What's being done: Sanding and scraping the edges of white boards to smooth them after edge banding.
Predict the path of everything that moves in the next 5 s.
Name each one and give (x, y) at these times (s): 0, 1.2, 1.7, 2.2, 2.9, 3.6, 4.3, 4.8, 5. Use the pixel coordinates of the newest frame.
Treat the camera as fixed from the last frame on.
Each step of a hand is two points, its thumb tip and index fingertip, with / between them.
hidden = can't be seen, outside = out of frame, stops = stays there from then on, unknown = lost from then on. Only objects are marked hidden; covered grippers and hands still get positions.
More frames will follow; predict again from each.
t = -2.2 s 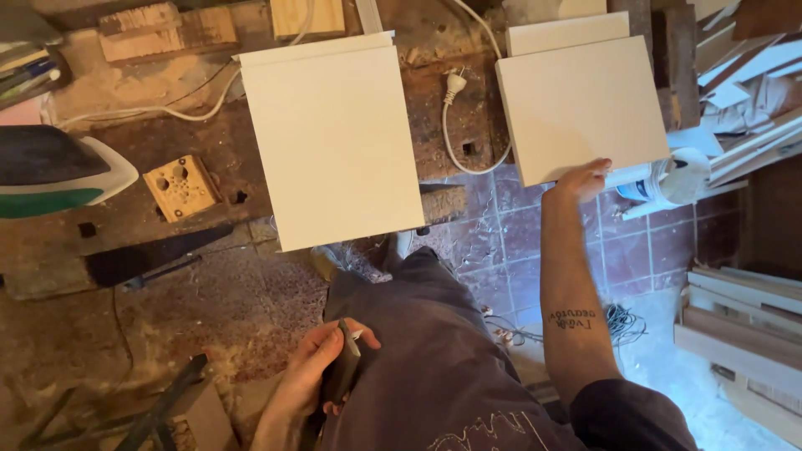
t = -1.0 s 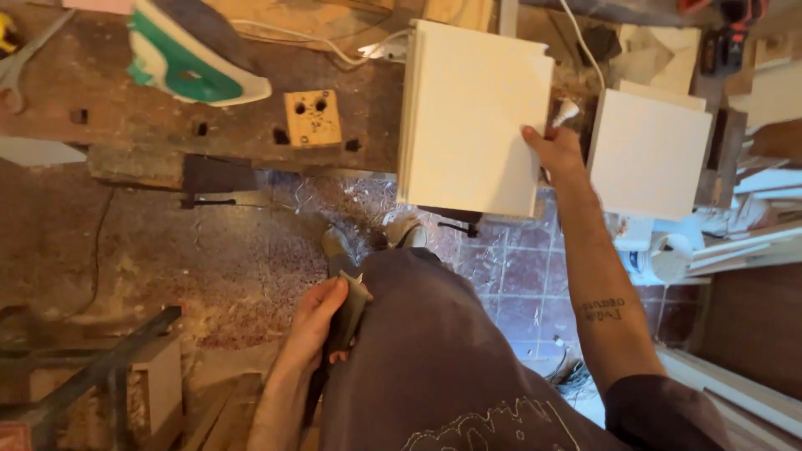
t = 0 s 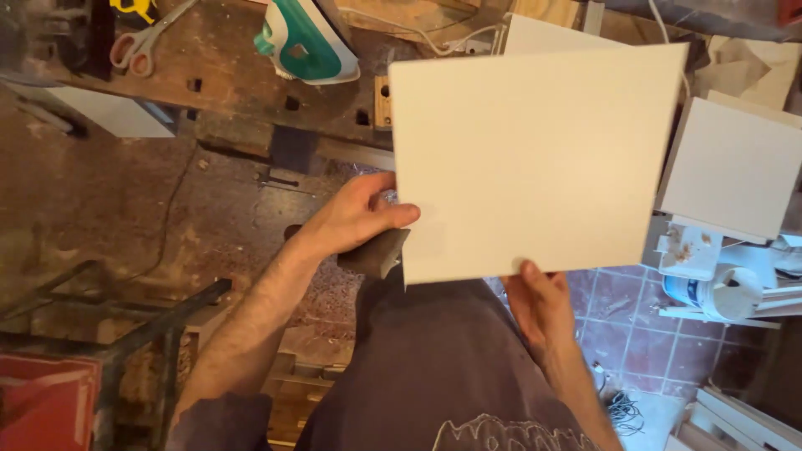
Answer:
wide chisel with wooden handle: (357, 254) (383, 341) (306, 326) (361, 339) (438, 357) (566, 301) (683, 337) (604, 406) (618, 405)
white laminated board: (533, 163) (593, 311) (554, 274) (561, 287) (642, 316) (730, 387) (724, 436) (641, 437) (644, 435)
left hand: (414, 208)/(415, 197) (460, 336)/(461, 330) (327, 275)/(320, 310) (384, 300)/(370, 318) (476, 344)/(465, 335) (612, 296)/(592, 294) (729, 319)/(724, 315) (645, 409)/(641, 401) (658, 411)/(655, 400)
right hand: (519, 261)/(532, 228) (701, 205)/(697, 174) (619, 185)/(645, 222) (613, 195)/(651, 234) (655, 231)/(687, 264) (703, 300)/(719, 307) outside outside outside

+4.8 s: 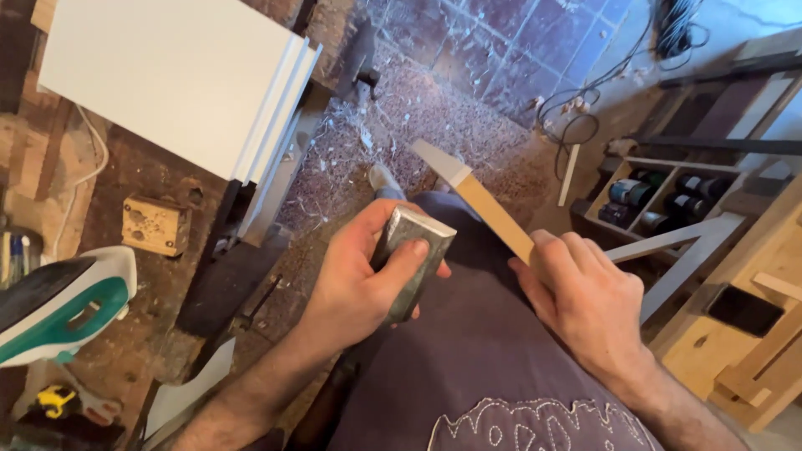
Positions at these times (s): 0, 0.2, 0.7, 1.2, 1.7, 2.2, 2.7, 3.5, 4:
wide chisel with wooden handle: (382, 307) (389, 290) (399, 276) (392, 261) (322, 234) (331, 237) (287, 216) (351, 351) (357, 346)
white laminated board: (495, 215) (493, 211) (506, 201) (499, 199) (475, 212) (460, 204) (501, 173) (514, 141) (533, 144)
left hand: (424, 241)/(425, 228) (433, 225)/(434, 207) (445, 206)/(451, 199) (463, 214)/(441, 234) (346, 190)/(357, 190) (386, 200)/(391, 183) (330, 187)/(309, 145) (358, 283)/(359, 275) (372, 274)/(375, 279)
right hand: (515, 259)/(535, 241) (518, 253)/(537, 238) (532, 244)/(547, 227) (518, 250)/(534, 234) (502, 261)/(515, 247) (466, 309)/(474, 246) (513, 69)/(537, 94) (528, 30)/(614, 55) (561, 35)/(632, 61)

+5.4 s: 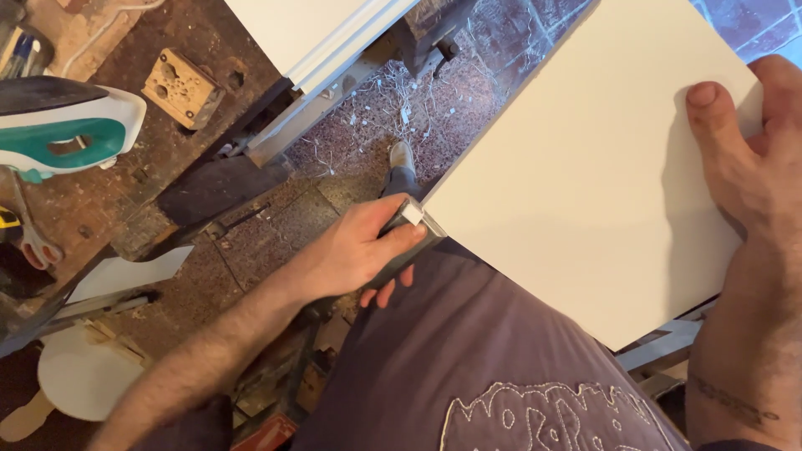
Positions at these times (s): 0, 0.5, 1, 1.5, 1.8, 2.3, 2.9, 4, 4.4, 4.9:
wide chisel with wooden handle: (363, 269) (373, 206) (408, 56) (348, 201) (342, 232) (405, 253) (410, 234) (349, 243) (346, 228) (340, 228)
white laminated board: (608, 169) (601, 171) (593, 188) (648, 173) (674, 160) (532, 204) (524, 200) (523, 232) (523, 236) (523, 239)
left hand: (422, 231)/(422, 242) (445, 186)/(426, 207) outside/(522, 14) (409, 167)/(409, 174) (398, 169)/(399, 181) (459, 194)/(476, 191) (469, 169)/(473, 179) (429, 233)/(379, 266) (444, 261)/(378, 272) (454, 269)/(375, 286)
right hand: (696, 85)/(727, 112) (660, 93)/(713, 97) (640, 114)/(715, 125) (772, 116)/(781, 155) outside/(790, 142) (559, 250)/(594, 256) (537, 249)/(574, 261) (558, 271)/(560, 272) (558, 275)/(553, 277) (558, 274)/(550, 283)

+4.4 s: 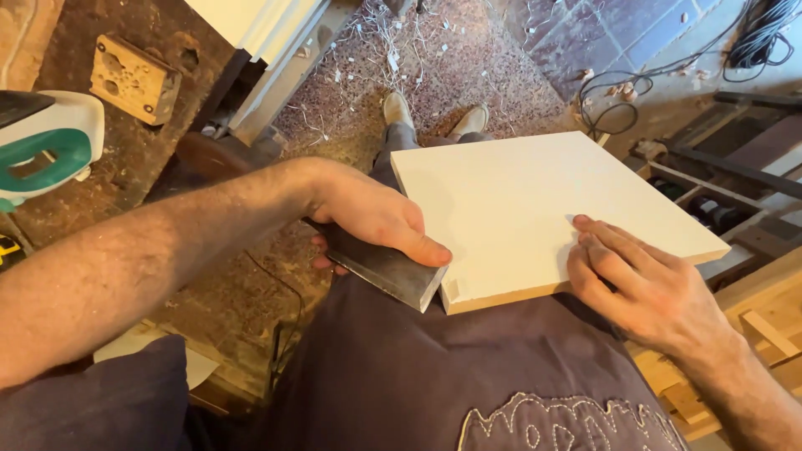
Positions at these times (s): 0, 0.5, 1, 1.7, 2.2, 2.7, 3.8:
wide chisel with wooden handle: (332, 241) (324, 244) (321, 251) (269, 289) (226, 238) (245, 220) (253, 238)
white laminated board: (539, 215) (539, 218) (540, 213) (496, 186) (426, 188) (448, 196) (470, 205)
left hand: (449, 263)/(377, 283) (461, 274)/(375, 301) (415, 201)/(427, 236) (339, 233)/(414, 230) (308, 192)/(318, 227) (360, 237)/(289, 255) (387, 244)/(311, 258)
right hand: (584, 257)/(578, 260) (583, 256)/(574, 267) (578, 262)/(579, 257) (535, 247)/(546, 227) (476, 249)/(483, 225) (487, 239)/(490, 238) (505, 245)/(504, 251)

